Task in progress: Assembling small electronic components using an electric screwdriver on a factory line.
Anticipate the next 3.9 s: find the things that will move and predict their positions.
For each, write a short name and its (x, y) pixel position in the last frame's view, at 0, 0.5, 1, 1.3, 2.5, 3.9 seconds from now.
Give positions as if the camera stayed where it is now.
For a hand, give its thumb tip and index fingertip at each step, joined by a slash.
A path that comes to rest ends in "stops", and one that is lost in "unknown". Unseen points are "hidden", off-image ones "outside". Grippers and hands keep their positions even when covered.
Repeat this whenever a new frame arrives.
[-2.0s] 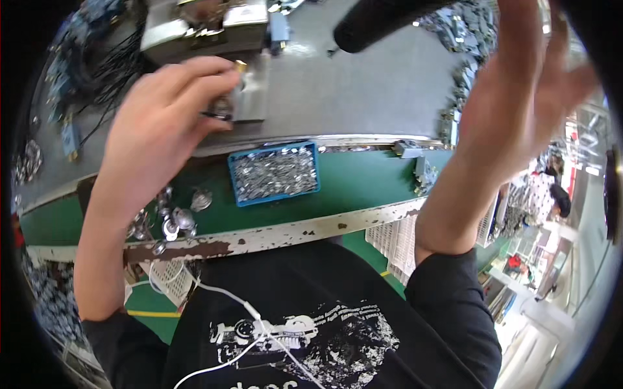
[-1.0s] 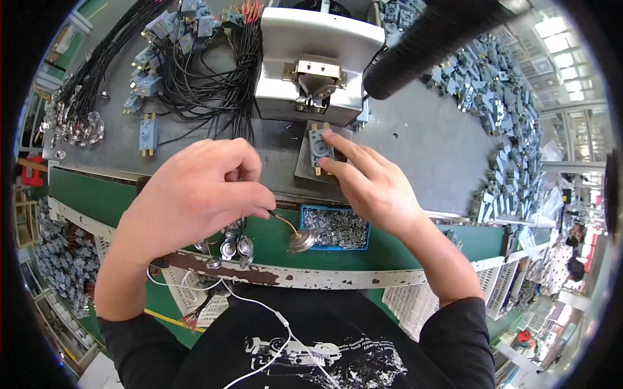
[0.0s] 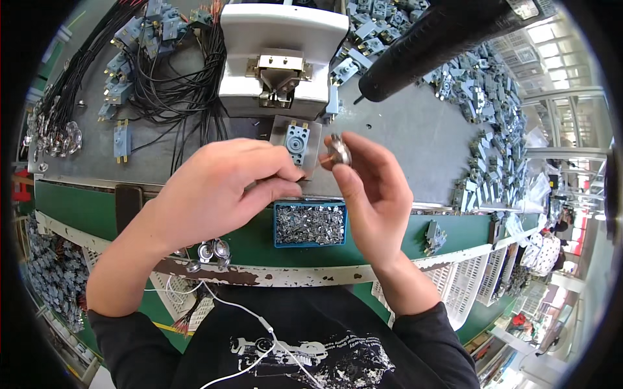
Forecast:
round metal capsule with black wire: (338, 152) (323, 194) (323, 188) (296, 197) (295, 149) (296, 149)
left hand: (287, 193)/(286, 178) (277, 195)/(285, 186) (276, 191)/(284, 189) (268, 221)/(276, 218) (282, 162)/(285, 149) (287, 162)/(287, 151)
right hand: (336, 171)/(344, 134) (322, 195)/(305, 182) (320, 205)/(313, 168) (299, 199)/(287, 182) outside (376, 3)/outside

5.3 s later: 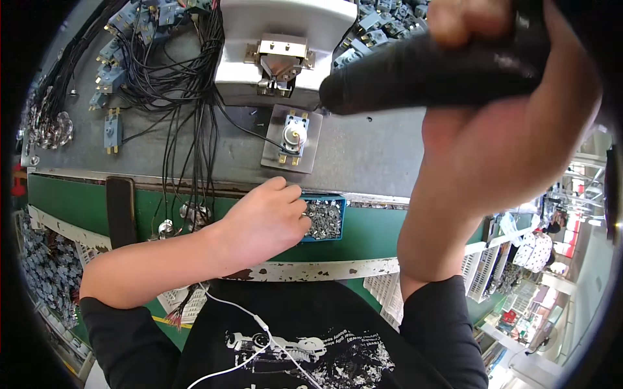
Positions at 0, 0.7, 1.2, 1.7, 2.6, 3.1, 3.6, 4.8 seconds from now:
black electric screwdriver: (467, 66) (453, 29) outside outside (466, 89) (464, 92) (451, 103) hidden
round metal capsule with black wire: (294, 134) (294, 134) (294, 134) (294, 134) (292, 143) (296, 146) (291, 148) hidden
left hand: (283, 232)/(290, 225) (295, 227)/(304, 219) (274, 175)/(284, 168) (268, 150)/(271, 144) (293, 154)/(287, 136) (295, 155)/(305, 123) (298, 158)/(311, 125) unknown
right hand: (433, 15)/(477, 3) outside outside unknown

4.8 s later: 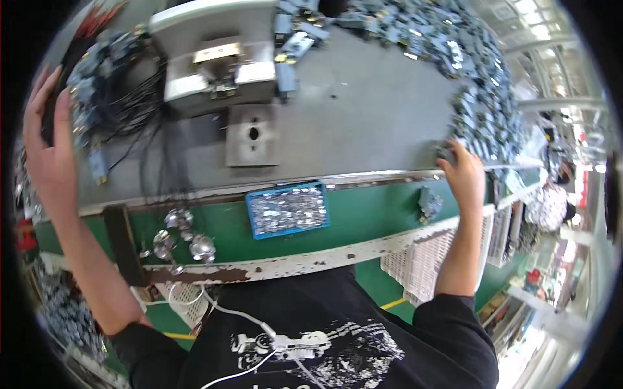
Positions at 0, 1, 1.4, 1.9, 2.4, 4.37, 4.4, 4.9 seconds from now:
blue thermostat housing: (446, 154) (243, 133) stops
round metal capsule with black wire: hidden hidden (192, 287) (287, 145) (236, 180) (243, 130) (241, 131) (235, 137)
right hand: (437, 157)/(447, 137) (266, 178)/(242, 153) (208, 235)/(190, 206) (302, 156)/(303, 113) (272, 179)/(255, 162) unknown

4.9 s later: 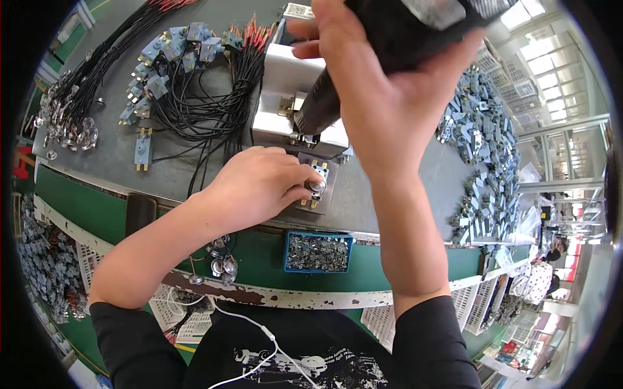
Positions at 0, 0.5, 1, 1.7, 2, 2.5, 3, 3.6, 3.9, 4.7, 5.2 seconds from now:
black electric screwdriver: (394, 34) (435, 89) (412, 93) (403, 88) (462, 133) (407, 46) (468, 115) (467, 175) (446, 160) (419, 130) (457, 100)
blue thermostat housing: (314, 183) (314, 183) (314, 183) (314, 183) (314, 183) (314, 183) (314, 183) (314, 183) (314, 183) (314, 183) (229, 85)
round metal capsule with black wire: (314, 186) (318, 185) (325, 186) (319, 185) (323, 184) (323, 184) (323, 184) (316, 190) (313, 191) (304, 193) hidden
left hand: (305, 196)/(309, 182) (303, 198)/(309, 181) (302, 196)/(309, 180) (299, 194)/(306, 176) (300, 260)/(304, 254) (302, 261)/(308, 254) (304, 256)/(310, 250) (304, 196)/(305, 182) (305, 198)/(310, 175) (310, 195)/(319, 169) (187, 124)/(203, 98)
right hand: (297, 5)/outside (338, 88)/(406, 32) (337, 89)/(400, 38) (352, 98)/(400, 55) (415, 123)/(456, 86) (336, 36)/(388, 2) (438, 82)/(436, 68) (435, 141)/(467, 91) (396, 142)/(472, 84) (370, 132)/(365, 105) (501, 187)/(552, 177)

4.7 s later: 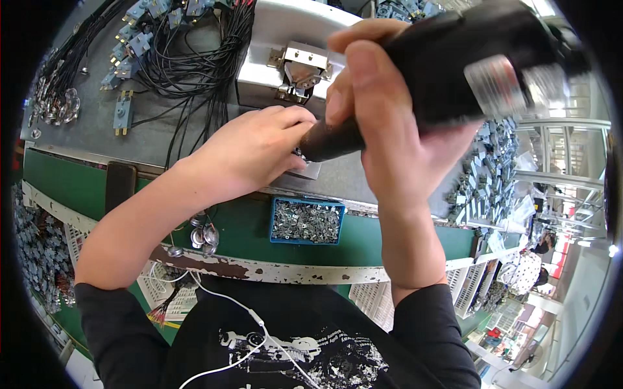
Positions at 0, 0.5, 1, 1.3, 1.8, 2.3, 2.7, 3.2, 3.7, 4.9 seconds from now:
black electric screwdriver: (438, 83) (456, 51) stops
blue thermostat housing: (300, 156) (218, 36) hidden hidden hidden hidden hidden hidden hidden hidden
blue thermostat housing: hidden hidden (430, 227) (370, 180) (311, 142) (313, 145) (307, 148) (305, 138) stops
round metal capsule with black wire: hidden hidden hidden hidden hidden (233, 239) (236, 243) (244, 231) (241, 236) (336, 181)
left hand: (304, 159)/(315, 130) (173, 79)/(193, 51) (131, 1)/outside (181, 200)/(188, 183) (216, 182)/(215, 179) (219, 178)/(220, 169) (228, 188)/(226, 177) (238, 167)/(235, 154) (206, 205)/(218, 203) (260, 186)/(281, 176)
right hand: (388, 69)/(381, 43) (515, 164)/(564, 164) (424, 232)/(431, 215) (367, 214)/(366, 173) (295, 156)/(305, 125) (305, 166)/(321, 119) (303, 177)/(310, 120) (243, 197)/(237, 191) (245, 203)/(250, 205) (311, 205)/(300, 176)

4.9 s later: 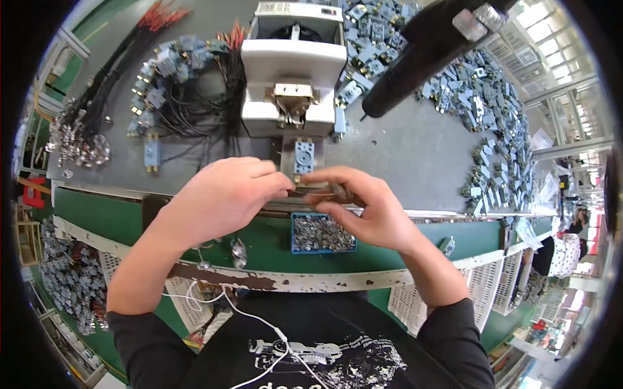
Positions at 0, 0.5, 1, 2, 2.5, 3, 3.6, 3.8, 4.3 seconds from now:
black electric screwdriver: (433, 49) (433, 49) (433, 49) (433, 49) (433, 49) (418, 53) (350, 2) (342, 13) (401, 47)
round metal capsule with black wire: (338, 192) (332, 183) (353, 167) (324, 193) (306, 164) stops
left hand: (272, 205)/(289, 194) (281, 192)/(279, 181) (297, 194)/(302, 180) (281, 199)/(294, 201) (294, 184)/(297, 169) (290, 175)/(297, 161) (301, 175)/(298, 164) stops
right hand: (319, 216)/(305, 192) (331, 184)/(305, 165) (350, 173)/(344, 146) (326, 197)/(311, 177) (374, 146)/(369, 119) (352, 29)/outside outside (254, 4)/outside (318, 35)/(323, 27)

